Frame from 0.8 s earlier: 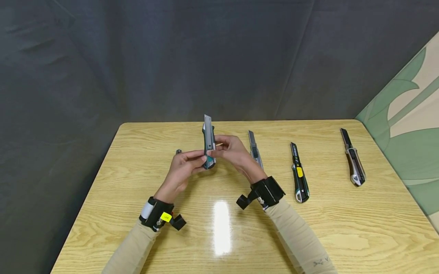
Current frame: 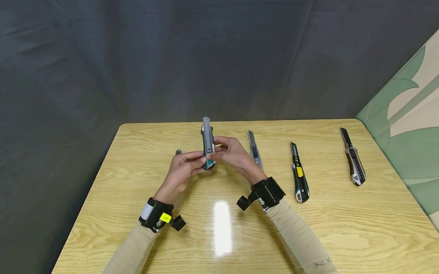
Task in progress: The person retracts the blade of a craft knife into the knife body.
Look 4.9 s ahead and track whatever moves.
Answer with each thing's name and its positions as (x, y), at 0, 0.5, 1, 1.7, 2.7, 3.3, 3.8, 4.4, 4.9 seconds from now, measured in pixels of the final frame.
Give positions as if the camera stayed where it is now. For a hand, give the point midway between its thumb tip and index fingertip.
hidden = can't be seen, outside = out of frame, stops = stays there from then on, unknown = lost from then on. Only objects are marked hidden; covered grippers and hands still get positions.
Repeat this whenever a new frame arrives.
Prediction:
silver craft knife with teal slider: (208, 145) (208, 144) (207, 144) (206, 155) (204, 165) (202, 166) (202, 167) (202, 168) (203, 164)
left hand: (211, 155) (211, 155) (209, 155) (208, 164) (208, 180) (205, 182) (204, 183) (205, 183) (214, 170)
right hand: (211, 148) (211, 148) (212, 146) (213, 150) (211, 163) (209, 165) (210, 166) (214, 163) (236, 147)

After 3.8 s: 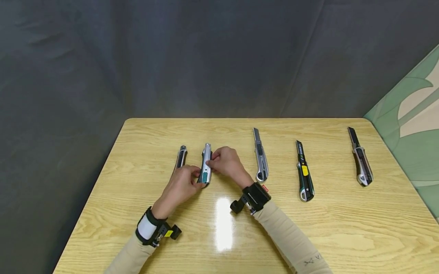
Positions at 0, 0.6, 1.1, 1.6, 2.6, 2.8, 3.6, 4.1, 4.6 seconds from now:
silver craft knife with teal slider: (206, 164) (210, 165) (212, 164) (222, 167) stops
silver craft knife with black slider: (261, 158) (261, 158) (261, 158) (261, 158) (267, 160) (266, 160) (264, 158) (262, 154) (257, 146)
left hand: (208, 179) (209, 180) (218, 168) (243, 171) (265, 180) (265, 178) (263, 176) (259, 173) (253, 163)
right hand: (214, 163) (218, 160) (241, 144) (262, 142) (267, 144) (266, 146) (263, 147) (262, 144) (258, 133)

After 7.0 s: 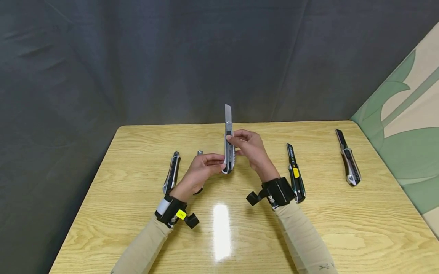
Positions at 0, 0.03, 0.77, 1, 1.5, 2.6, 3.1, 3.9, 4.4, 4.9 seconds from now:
right hand: (233, 137) (233, 137) (232, 138) (231, 138) (231, 139) (229, 142) (231, 140) (229, 143) stops

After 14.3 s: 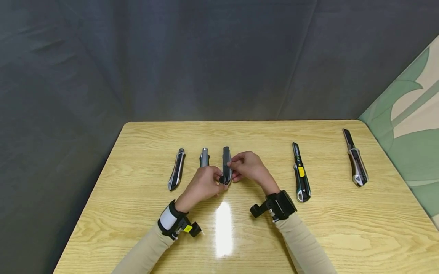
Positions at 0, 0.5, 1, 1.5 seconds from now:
left hand: (231, 184) (229, 185) (228, 184) (238, 175)
right hand: (234, 164) (235, 165) (237, 163) (271, 149)

